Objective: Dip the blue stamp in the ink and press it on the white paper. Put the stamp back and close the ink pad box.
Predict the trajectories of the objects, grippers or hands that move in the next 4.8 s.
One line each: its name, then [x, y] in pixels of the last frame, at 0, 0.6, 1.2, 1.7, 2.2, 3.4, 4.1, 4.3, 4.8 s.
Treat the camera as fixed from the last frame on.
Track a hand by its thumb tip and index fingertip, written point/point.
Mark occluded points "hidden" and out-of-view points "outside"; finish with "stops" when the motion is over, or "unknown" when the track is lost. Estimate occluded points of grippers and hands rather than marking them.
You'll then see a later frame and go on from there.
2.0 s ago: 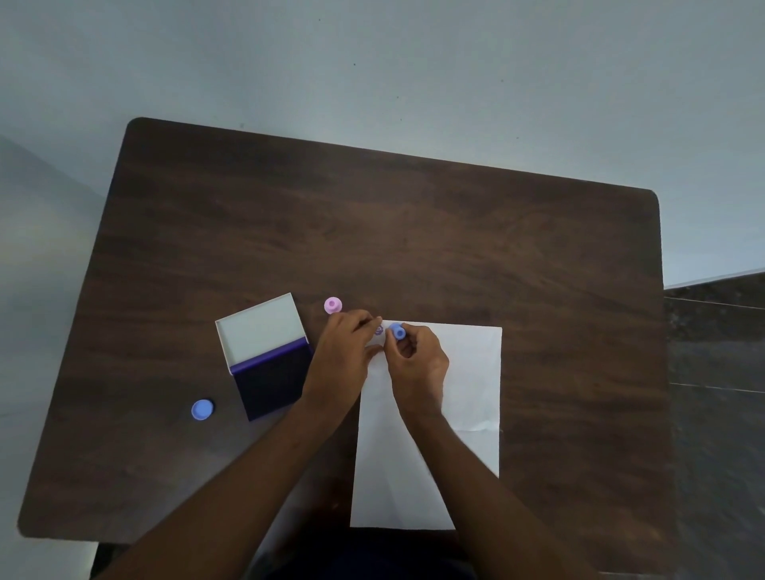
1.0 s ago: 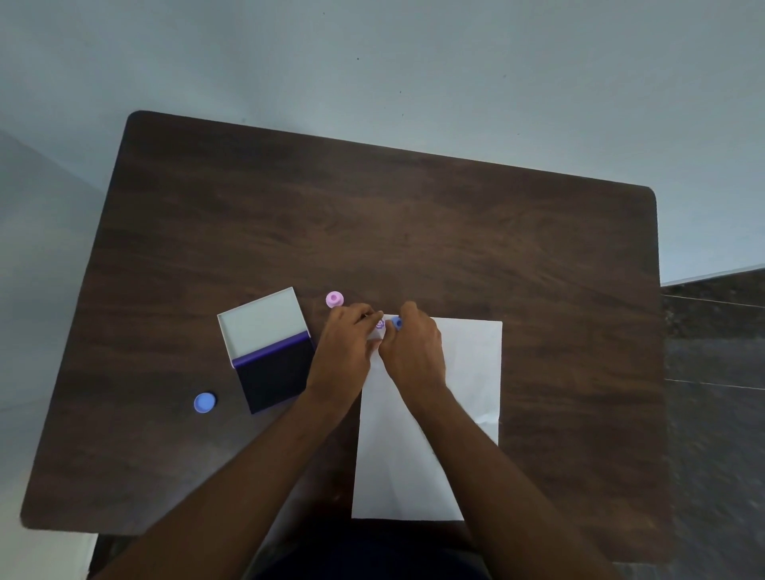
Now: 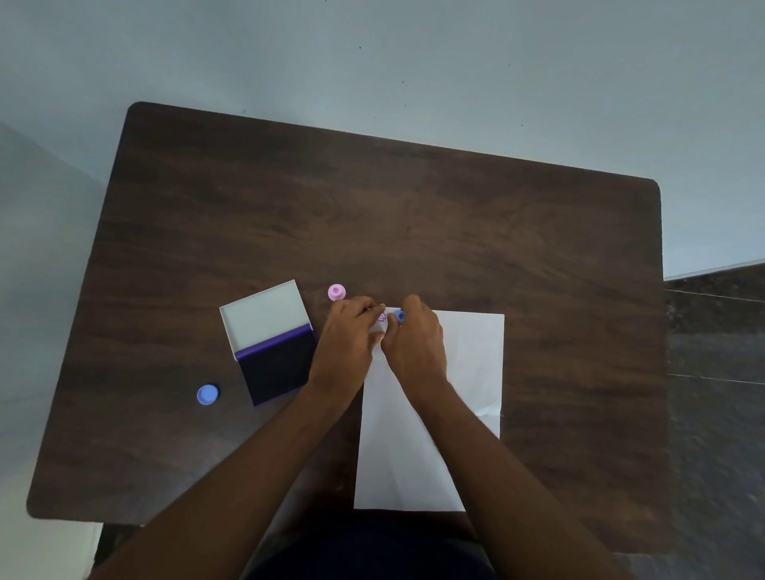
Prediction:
blue stamp: [399, 316] [399, 315] [402, 314] [427, 326] [391, 327] [270, 367] [269, 368] [266, 367] [254, 376]
round blue stamp cap: [208, 393] [208, 393] [208, 393] [208, 393] [208, 393] [208, 391] [204, 389] [210, 386] [243, 380]
left hand: [376, 328]/[368, 301] [377, 333]/[363, 302] [383, 329]/[378, 302] [387, 330]/[375, 299] [346, 346]/[324, 318] [209, 406]/[182, 385] [205, 399]/[187, 382] [208, 399]/[191, 379] [238, 401]/[214, 363]
right hand: [377, 317]/[398, 312] [379, 316]/[398, 311] [387, 311]/[403, 311] [418, 318]/[417, 331] [403, 323]/[393, 331] [278, 358]/[270, 361] [277, 360]/[269, 365] [275, 360]/[267, 367] [264, 367]/[254, 377]

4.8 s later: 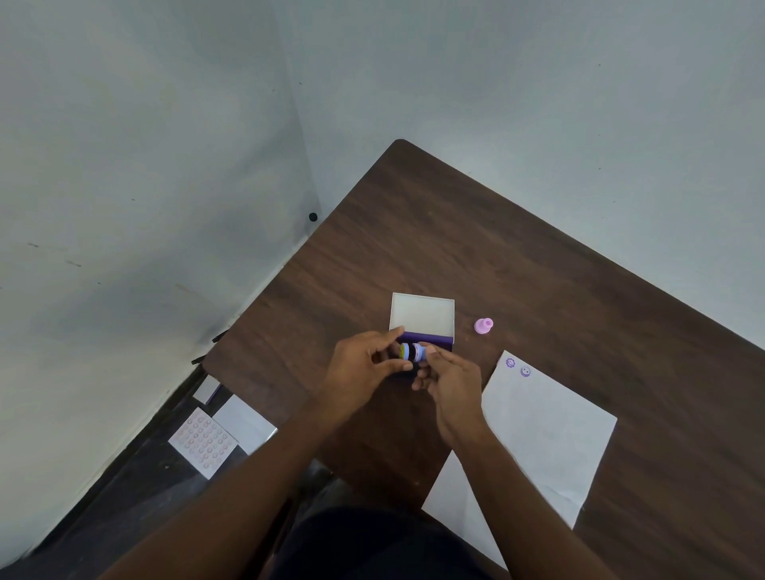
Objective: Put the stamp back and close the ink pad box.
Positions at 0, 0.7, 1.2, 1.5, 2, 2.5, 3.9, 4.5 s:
blue stamp: [417, 352] [416, 349] [431, 341] [474, 338] [506, 335] stops
round blue stamp cap: [404, 350] [410, 349] [425, 341] hidden hidden hidden hidden hidden
left hand: [406, 361]/[398, 326] [413, 359]/[407, 341] [421, 358]/[415, 333] [448, 346]/[444, 335] [478, 334]/[468, 325] [478, 334]/[469, 325] [389, 307]/[387, 296] [388, 306]/[391, 297]
right hand: [429, 349]/[420, 351] [428, 342]/[417, 353] [440, 343]/[436, 342] [472, 337]/[477, 342] [505, 331]/[505, 340] [493, 327]/[498, 337] [449, 325]/[452, 308] [464, 325]/[463, 305]

